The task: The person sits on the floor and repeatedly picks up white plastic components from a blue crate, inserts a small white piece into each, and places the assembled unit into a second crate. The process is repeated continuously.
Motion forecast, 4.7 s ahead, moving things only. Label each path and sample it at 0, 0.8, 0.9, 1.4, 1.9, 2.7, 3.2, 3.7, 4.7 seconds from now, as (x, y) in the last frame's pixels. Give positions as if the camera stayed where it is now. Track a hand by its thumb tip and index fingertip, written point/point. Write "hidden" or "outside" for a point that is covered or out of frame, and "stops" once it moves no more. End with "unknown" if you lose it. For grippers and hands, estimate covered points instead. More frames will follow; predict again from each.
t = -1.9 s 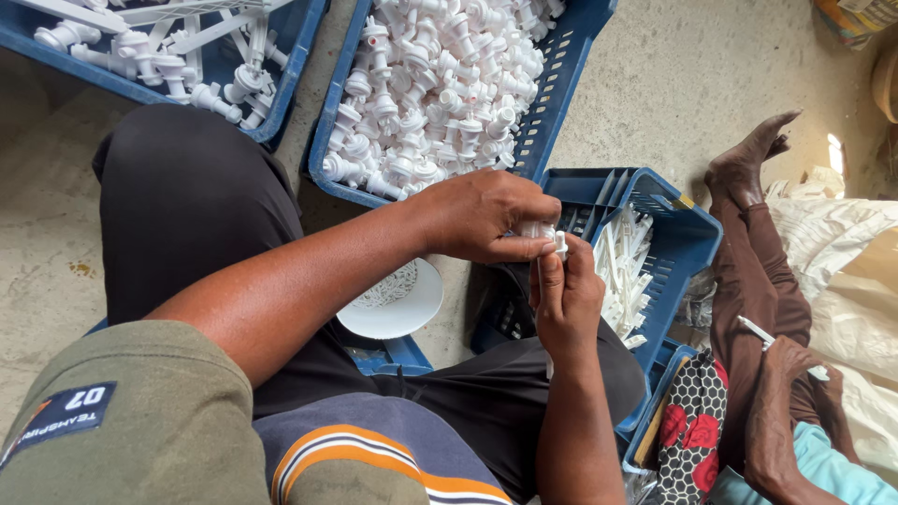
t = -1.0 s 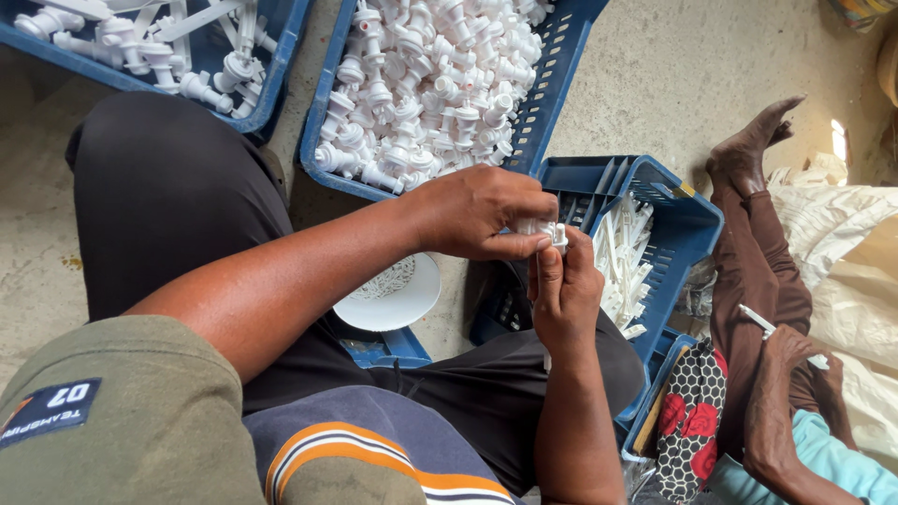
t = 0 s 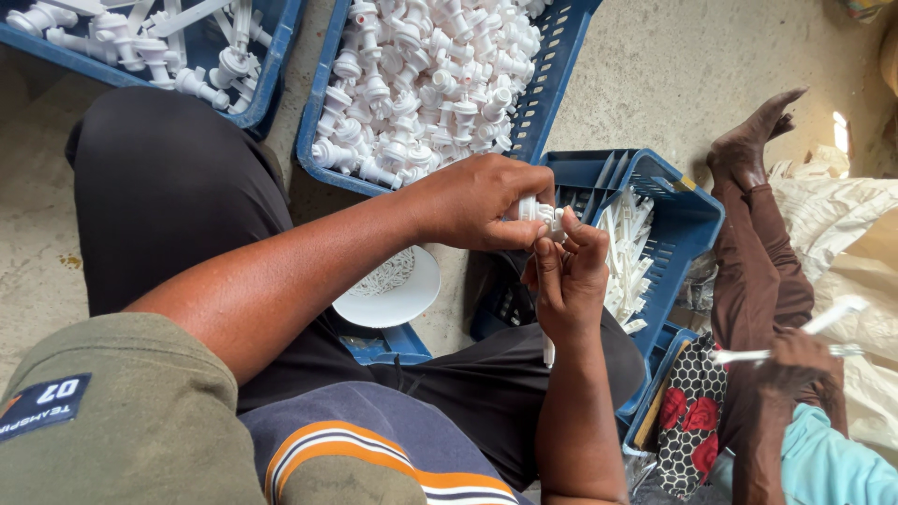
white plastic valve body: (536, 212) (534, 205) (534, 205) (548, 219) (545, 216) (547, 222) (539, 214) (528, 192) (509, 183)
long white plastic lever arm: (551, 274) (553, 258) (553, 256) (561, 256) (565, 255) (563, 258) (562, 253) (552, 245) (532, 240)
left hand: (534, 232)/(534, 206) (543, 233)/(539, 208) (546, 235)/(542, 212) (556, 244)/(561, 206) (552, 247)/(552, 211) (552, 247)/(552, 215) (544, 241)/(541, 211) (535, 225)/(539, 202) (517, 215)/(515, 203)
right hand: (541, 242)/(562, 217) (534, 239)/(557, 219) (533, 238)/(555, 218) (536, 232)/(569, 223) (552, 243)/(575, 230) (546, 242)/(566, 229) (541, 231)/(556, 222) (535, 223)/(558, 206) (512, 231)/(529, 209)

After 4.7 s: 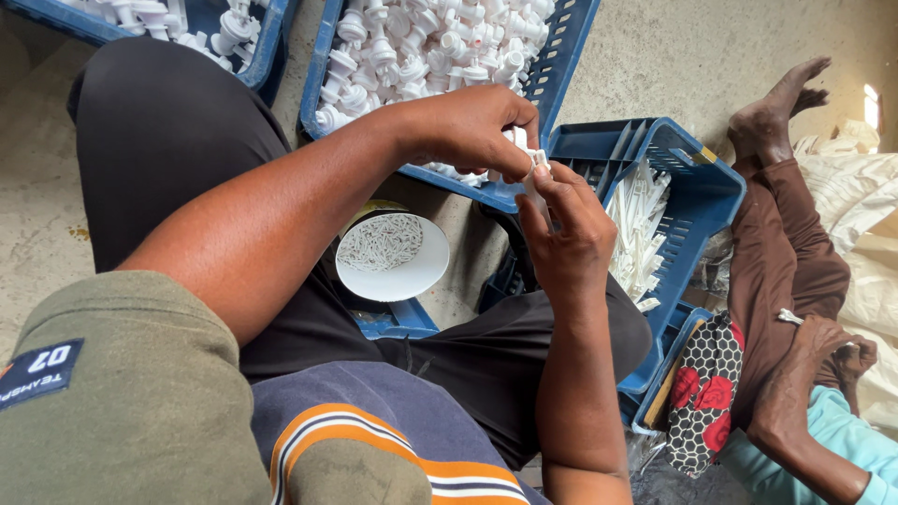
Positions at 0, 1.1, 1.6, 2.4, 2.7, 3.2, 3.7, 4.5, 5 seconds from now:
white plastic valve body: (518, 142) (524, 136) (525, 133) (524, 137) (525, 135) (538, 136) (547, 143) (537, 143) (537, 142)
long white plastic lever arm: (540, 205) (545, 199) (546, 206) (544, 188) (548, 205) (556, 231) (561, 233) (554, 222) (559, 227)
left hand: (526, 177)/(523, 165) (531, 173)/(532, 158) (533, 167)/(536, 150) (530, 169)/(531, 154) (529, 166)/(532, 150) (547, 167)/(548, 147) (552, 176)/(546, 154) (537, 178)/(542, 157) (545, 178)/(542, 156)
right hand: (519, 195)/(538, 170) (524, 194)/(545, 165) (511, 204)/(552, 159) (538, 199)/(546, 196) (532, 202)/(556, 188) (377, 237)/(378, 228) (355, 229)/(360, 213) (539, 257)/(538, 239) (575, 182)/(581, 181)

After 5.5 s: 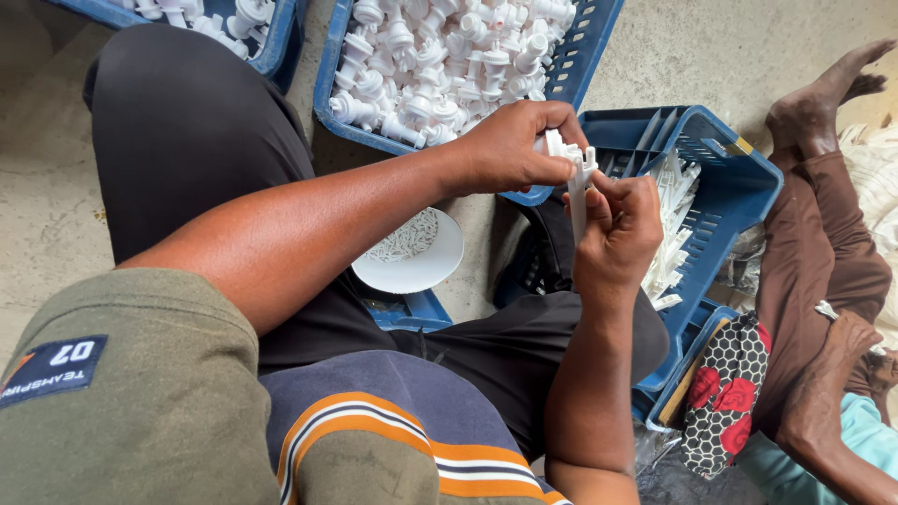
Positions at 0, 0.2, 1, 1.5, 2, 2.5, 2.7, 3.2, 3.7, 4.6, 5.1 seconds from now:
white plastic valve body: (556, 144) (551, 145) (554, 121) (557, 87) (567, 109) (569, 139) (563, 131) (550, 138) (551, 139) (556, 141) (559, 136)
long white plastic lever arm: (578, 217) (575, 221) (521, 211) (565, 211) (593, 212) (599, 221) (583, 223) (572, 226) stops
left hand: (573, 176)/(574, 157) (568, 174)/(575, 153) (584, 151)/(579, 120) (590, 120)/(574, 69) (586, 135)/(597, 102) (574, 142)/(590, 127) (568, 158)/(592, 124) (564, 176)/(567, 141) (572, 172)/(579, 145) (579, 171)/(578, 143) (581, 170)/(585, 140)
right hand: (590, 187)/(595, 190) (586, 185)/(595, 193) (575, 181)/(583, 176) (579, 177)/(561, 161) (598, 187)/(584, 175) (610, 187)/(580, 176) (579, 192)/(555, 189) (563, 194)/(543, 192) (565, 194)/(542, 192) (571, 191)/(550, 188) (571, 193)/(551, 190)

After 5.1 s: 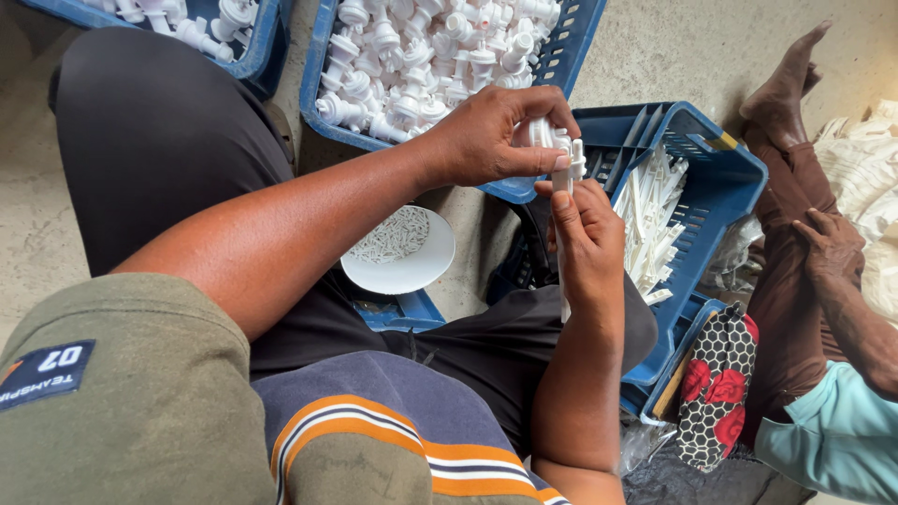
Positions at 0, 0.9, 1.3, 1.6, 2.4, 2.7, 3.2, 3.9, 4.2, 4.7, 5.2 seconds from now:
white plastic valve body: (543, 135) (541, 142) (535, 141) (536, 142) (538, 145) (541, 147) (541, 155) (544, 148) (542, 149) (545, 149) (550, 148)
long white plastic lever arm: (564, 224) (561, 228) (559, 228) (560, 229) (562, 230) (560, 236) (560, 241) (558, 246) (553, 246) (550, 242) (550, 236)
small white pin: hidden hidden hidden hidden hidden hidden hidden hidden (574, 181) (564, 158) hidden
left hand: (565, 167)/(568, 138) (561, 169)/(560, 151) (552, 168)/(559, 146) (555, 171)/(559, 145) (554, 173)/(563, 148) (556, 175)/(562, 150) (558, 189)/(551, 155) (556, 184)/(553, 150) (551, 184)/(550, 152) (552, 183)/(548, 152) (550, 179)/(552, 146)
right hand: (557, 191)/(537, 188) (554, 195)/(534, 194) (552, 196)/(531, 197) (553, 197)/(532, 197) (550, 196)/(531, 199) (548, 200)/(530, 201) (543, 205)/(529, 202) (598, 200)/(602, 164) (579, 186)/(588, 171) (559, 166)/(582, 152) (559, 164)/(586, 152)

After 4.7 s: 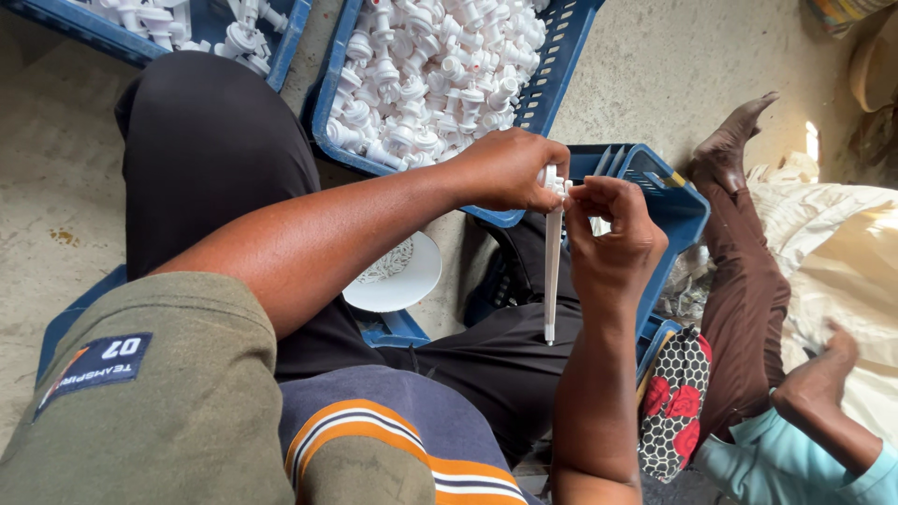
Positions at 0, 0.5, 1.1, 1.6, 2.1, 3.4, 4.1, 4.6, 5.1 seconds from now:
white plastic valve body: (550, 178) (554, 178) (552, 180) (561, 179) (577, 177) (562, 178) (561, 182) stops
long white plastic lever arm: (553, 262) (552, 257) (550, 259) (556, 256) (577, 256) (573, 247) stops
left hand: (556, 209)/(552, 181) (554, 206)/(555, 176) (549, 207)/(551, 174) (558, 209)/(563, 174) (576, 204)/(577, 174) (561, 224)/(569, 167) (563, 214)/(564, 171) (570, 209)/(570, 168) (562, 212)/(567, 177)
right hand: (568, 194)/(589, 182) (567, 192)/(594, 182) (555, 194)/(571, 188) (568, 198)/(588, 171) (597, 207)/(600, 189) (590, 199)/(582, 196) (593, 196)/(585, 195) (598, 200)/(590, 197) (588, 199)/(588, 204)

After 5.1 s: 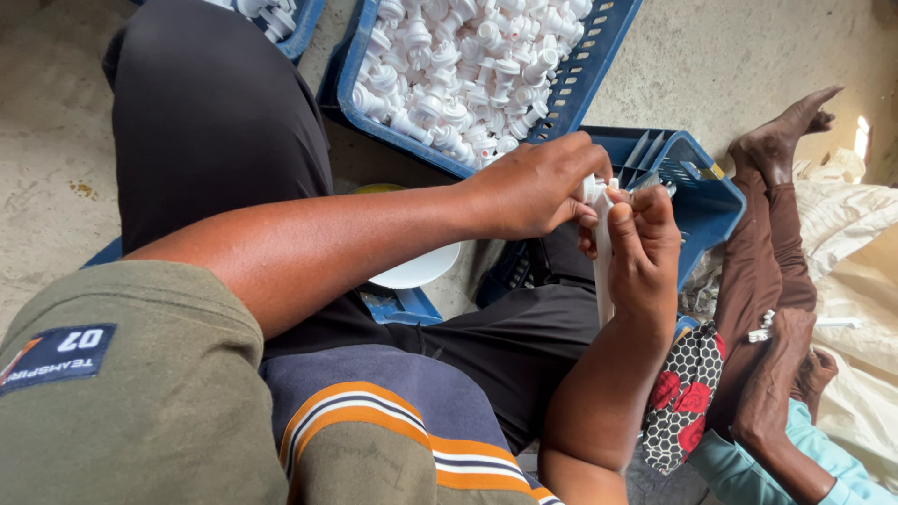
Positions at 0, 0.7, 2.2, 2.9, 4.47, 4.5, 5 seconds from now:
white plastic valve body: (589, 189) (583, 193) (599, 215) (600, 215) (591, 233) (590, 229) outside
long white plastic lever arm: (603, 255) (604, 273) (603, 273) (599, 273) (610, 258) (610, 253) outside
left hand: (590, 216)/(600, 179) (576, 235)/(595, 189) (592, 251)/(605, 202) (592, 252)/(604, 205) (578, 259)/(625, 222) (578, 255)/(623, 219) outside
right hand: (621, 205)/(619, 210) (641, 234)/(626, 229) (630, 238)/(620, 235) (621, 243)/(621, 244) (586, 257)/(640, 278) (586, 254)/(647, 272) (682, 193)/(740, 191)

